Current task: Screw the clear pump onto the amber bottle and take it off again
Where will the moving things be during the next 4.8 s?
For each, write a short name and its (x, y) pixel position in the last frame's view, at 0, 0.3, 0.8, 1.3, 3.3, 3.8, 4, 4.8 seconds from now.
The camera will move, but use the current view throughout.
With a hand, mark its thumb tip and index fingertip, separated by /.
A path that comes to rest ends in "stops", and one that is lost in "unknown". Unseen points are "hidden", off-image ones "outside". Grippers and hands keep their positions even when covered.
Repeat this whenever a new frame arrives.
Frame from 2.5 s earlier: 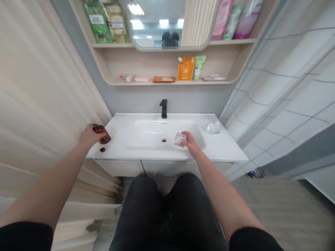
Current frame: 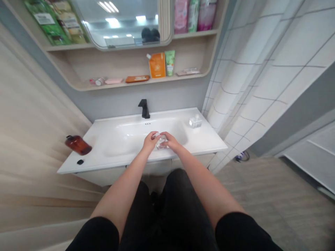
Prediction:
amber bottle: (79, 145) (79, 145) (79, 145) (79, 145) (79, 145) (78, 145) (81, 143) (158, 138)
clear square bottle: (162, 142) (160, 141) (160, 142) (160, 143) (200, 129) stops
left hand: (161, 135)/(159, 133) (156, 135)/(156, 130) (161, 138)/(156, 128) (160, 137)/(156, 129) (158, 139)/(158, 134) (81, 144)/(54, 138) (86, 141)/(67, 136) (154, 147)/(151, 137)

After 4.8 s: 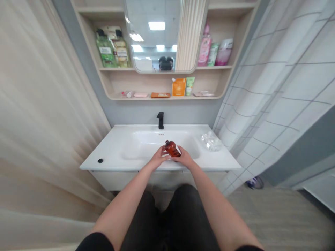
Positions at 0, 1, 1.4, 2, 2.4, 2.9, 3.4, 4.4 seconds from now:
amber bottle: (173, 149) (174, 150) (175, 151) (175, 166) (168, 187) (168, 199) (170, 203) (237, 153)
small black cap: (100, 161) (136, 151) (171, 143) (175, 156) (164, 179) (159, 190) (164, 192) (247, 148)
left hand: (169, 156)/(167, 147) (137, 152)/(136, 150) (173, 142)/(171, 141) (173, 158)/(173, 156) (161, 177)/(161, 168) (160, 188)/(158, 174) (167, 188)/(162, 178) (140, 154)/(138, 151)
right hand: (171, 158)/(174, 149) (171, 158)/(175, 149) (172, 160)/(175, 149) (171, 177)/(174, 159) (161, 205)/(165, 176) (162, 224)/(162, 187) (164, 229)/(164, 191) (227, 153)/(241, 151)

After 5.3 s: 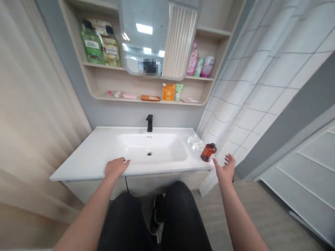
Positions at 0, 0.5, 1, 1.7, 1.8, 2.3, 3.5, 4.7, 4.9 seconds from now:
amber bottle: (208, 153) (208, 151) (169, 150) (157, 151) (157, 152) (155, 154) (158, 150) (159, 149) (179, 145)
small black cap: (213, 146) (212, 145) (168, 147) (152, 151) (151, 151) (150, 153) (105, 147) (89, 150) (86, 151)
left hand: (129, 160)/(125, 162) (128, 160)/(125, 164) (131, 160)/(131, 159) (152, 152)/(152, 151) (152, 151)/(152, 153) (151, 149)/(150, 152) (109, 148)/(104, 146) unknown
right hand: (214, 158)/(228, 154) (203, 151)/(213, 147) (166, 157)/(168, 145) (158, 157)/(156, 147) (158, 157)/(155, 148) (157, 159)/(155, 148) (158, 155)/(158, 146) (157, 155)/(159, 144) (175, 148)/(184, 139)

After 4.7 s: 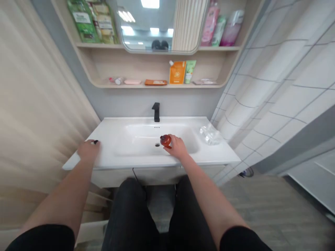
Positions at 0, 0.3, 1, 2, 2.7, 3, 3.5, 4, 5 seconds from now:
amber bottle: (166, 142) (189, 137) (231, 145) stops
clear square bottle: (213, 137) (213, 137) (213, 137) (186, 141) (171, 177) (170, 189) (174, 182) (168, 193) (163, 181)
white pump with clear tube: hidden hidden hidden hidden (168, 165) (165, 171) (169, 169) (160, 176) (150, 163)
right hand: (165, 147)/(167, 136) (185, 141)/(196, 130) (229, 139)/(248, 134) (189, 139)/(189, 136) (165, 195)/(171, 160) (163, 208)/(168, 168) (164, 201)/(172, 167) (160, 214)/(166, 174) (156, 202)/(164, 169)

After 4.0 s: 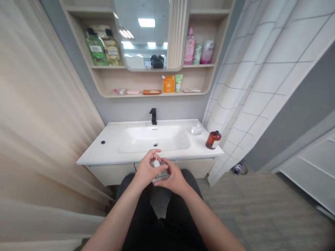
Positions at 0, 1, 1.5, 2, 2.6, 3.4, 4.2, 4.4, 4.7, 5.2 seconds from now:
amber bottle: (214, 140) (214, 140) (214, 140) (214, 140) (214, 140) (214, 140) (212, 140) (192, 140) (164, 134) (161, 136)
clear square bottle: (161, 173) (157, 166) (161, 162) (170, 149) (170, 146) (158, 157) (146, 143) (149, 140) (149, 131) (149, 130)
white pump with clear tube: (156, 164) (147, 154) (116, 152) (99, 157) (99, 154) stops
left hand: (165, 166)/(161, 152) (152, 155)/(150, 148) (120, 150)/(117, 148) (102, 153)/(97, 156) (106, 149)/(102, 146) (163, 166)/(158, 151) (151, 149)/(146, 140) (152, 145)/(147, 137) (153, 136)/(148, 130) (151, 134)/(147, 128)
right hand: (155, 185)/(159, 159) (152, 180)/(158, 157) (156, 173)/(162, 154) (165, 155)/(171, 144) (165, 151)/(171, 141) (165, 158)/(168, 147) (204, 139)/(215, 137) (185, 142)/(193, 136) (162, 139)/(164, 131) (159, 140)/(159, 132)

